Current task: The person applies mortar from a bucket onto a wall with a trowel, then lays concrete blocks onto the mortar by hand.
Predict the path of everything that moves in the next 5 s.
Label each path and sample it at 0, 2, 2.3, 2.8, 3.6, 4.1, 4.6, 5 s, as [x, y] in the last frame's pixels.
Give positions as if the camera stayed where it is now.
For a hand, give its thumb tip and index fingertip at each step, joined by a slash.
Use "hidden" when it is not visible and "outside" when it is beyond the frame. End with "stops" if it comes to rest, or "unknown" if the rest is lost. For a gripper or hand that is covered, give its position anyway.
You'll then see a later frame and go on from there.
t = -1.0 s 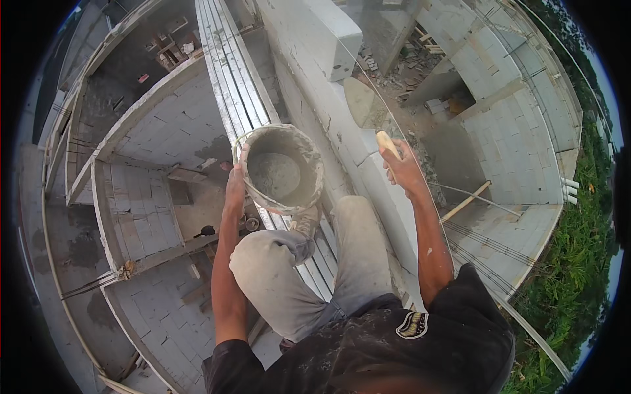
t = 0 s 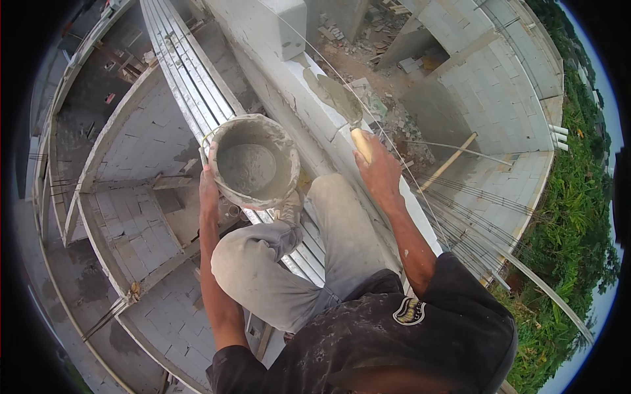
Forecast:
wooden-handled trowel: [347, 113] [258, 179] [259, 173] [261, 175] [355, 152] [387, 166] [353, 129] [346, 115]
right hand: [358, 156]/[367, 137] [272, 198]/[277, 185] [267, 198]/[274, 188] [267, 202]/[274, 192] [365, 187]/[373, 169] [390, 205]/[400, 182] [365, 162]/[368, 137] [362, 150]/[363, 125]

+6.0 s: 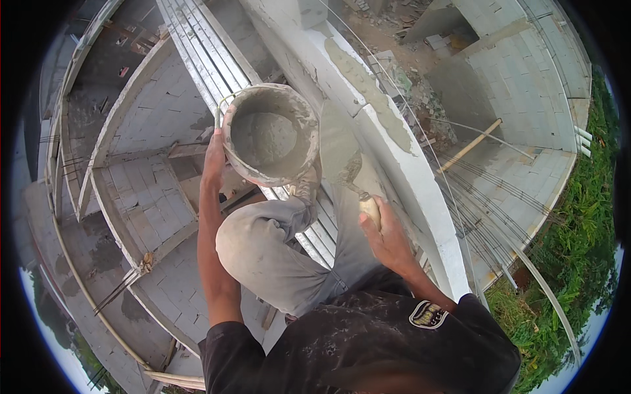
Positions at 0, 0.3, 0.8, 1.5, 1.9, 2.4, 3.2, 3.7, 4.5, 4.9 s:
mortar-stained bucket: [270, 134] [271, 137] [271, 138] [276, 141] [266, 135] [247, 156] [249, 155] [250, 154] [269, 151] [256, 147]
wooden-handled trowel: [348, 167] [294, 138] [280, 143] [286, 160] [284, 152] [304, 62] [288, 71] [264, 97] [276, 166] [258, 163]
left hand: [216, 129]/[226, 127] [218, 136]/[227, 133] [218, 134]/[231, 133] [229, 134]/[239, 130] [212, 139]/[225, 136] [207, 187]/[220, 176] unknown
right hand: [367, 212]/[377, 193] [309, 152]/[317, 142] [297, 158]/[291, 148] [307, 168]/[309, 161] [297, 174]/[305, 166] [273, 86]/[284, 82] [241, 69]/[258, 68] [226, 119]/[238, 107] [286, 179]/[290, 176] [274, 182]/[279, 180]

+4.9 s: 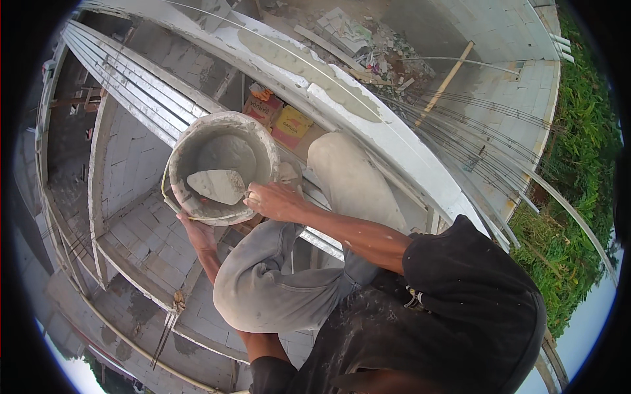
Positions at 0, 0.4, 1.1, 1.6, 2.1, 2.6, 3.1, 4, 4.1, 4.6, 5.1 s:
mortar-stained bucket: [223, 168] [220, 167] [232, 158] [225, 163] [229, 157] [240, 151] [243, 151] [243, 143] [242, 144] [240, 142] [224, 156]
wooden-handled trowel: [227, 189] [225, 173] [191, 61] [187, 72] [199, 136] [263, 133] [260, 159] [268, 39] [267, 40] [292, 49] [226, 177]
left hand: [178, 213]/[189, 196] [182, 217]/[193, 199] [185, 206]/[193, 188] [182, 208]/[191, 190] [185, 204]/[195, 188] [188, 187]/[200, 174] [192, 185]/[204, 171] [189, 172]/[200, 157] [188, 173]/[201, 158] [183, 173]/[192, 156] [182, 209]/[194, 197]
right hand: [249, 202]/[255, 195] [237, 193]/[239, 193] [144, 88]/[174, 74] [144, 85]/[166, 81] [174, 178]/[186, 161] [287, 150]/[281, 140] [276, 170]/[285, 159] [288, 65]/[298, 51] [287, 68]/[297, 53] [309, 86]/[319, 68] [244, 186]/[235, 166]

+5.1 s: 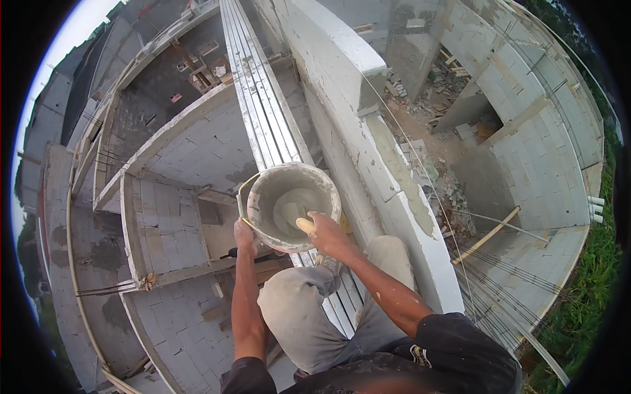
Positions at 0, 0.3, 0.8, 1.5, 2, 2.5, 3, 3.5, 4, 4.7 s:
left hand: [237, 217]/[251, 217] [236, 235]/[251, 232] [248, 241]/[249, 251] [263, 364]/[262, 346] [209, 330]/[212, 316] [162, 313]/[167, 306] [149, 263]/[158, 267] [128, 38]/[130, 55] [126, 161]/[133, 179] [168, 21]/[167, 34]
right hand: [311, 234]/[313, 215] [332, 236]/[330, 220] [312, 259]/[312, 239] [420, 389]/[421, 375] [504, 383]/[497, 373] [419, 269]/[423, 220] [351, 100]/[345, 74] [350, 10]/[345, 6] [304, 1]/outside outside

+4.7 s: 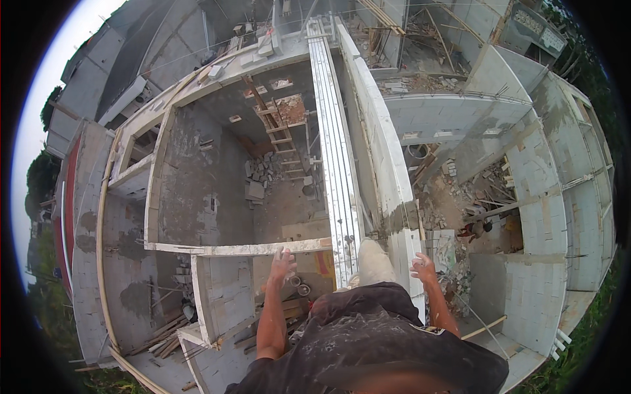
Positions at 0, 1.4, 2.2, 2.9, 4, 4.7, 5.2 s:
left hand: [288, 251]/[282, 248] [273, 55]/[267, 62] [261, 77]/[253, 87] [259, 3]/[252, 11] [265, 3]/[263, 11] [293, 23]/[297, 30] [277, 31]/[282, 36]
right hand: [413, 263]/[416, 253] [385, 96]/[388, 97] [360, 45]/[364, 47] [346, 25]/[347, 27] [329, 6]/[327, 6] [308, 10]/[306, 12] [289, 18]/[287, 20]

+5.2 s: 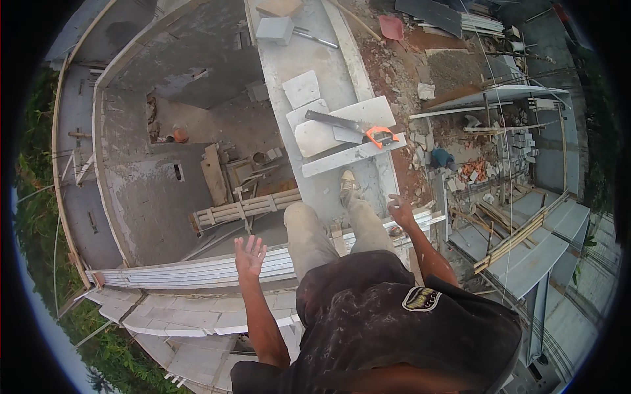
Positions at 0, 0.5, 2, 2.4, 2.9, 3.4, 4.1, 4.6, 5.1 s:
small square white concrete block: [302, 90] [302, 90] [302, 90] [302, 90] [302, 90] [302, 94] [295, 98] [312, 144] [316, 149]
left hand: [235, 241]/[241, 239] [260, 178]/[262, 184] [287, 139]/[287, 145] [282, 134]/[285, 143] [283, 103]/[278, 110] [291, 94]/[286, 100] [276, 103]/[274, 109] [302, 163]/[297, 168] [294, 128]/[290, 133]
right hand: [390, 208]/[390, 197] [354, 179]/[356, 173] [323, 143]/[329, 154] [319, 145]/[328, 153] [308, 136]/[311, 139] [311, 94]/[325, 94] [304, 99]/[313, 90] [347, 152]/[346, 139] [382, 141]/[378, 130]

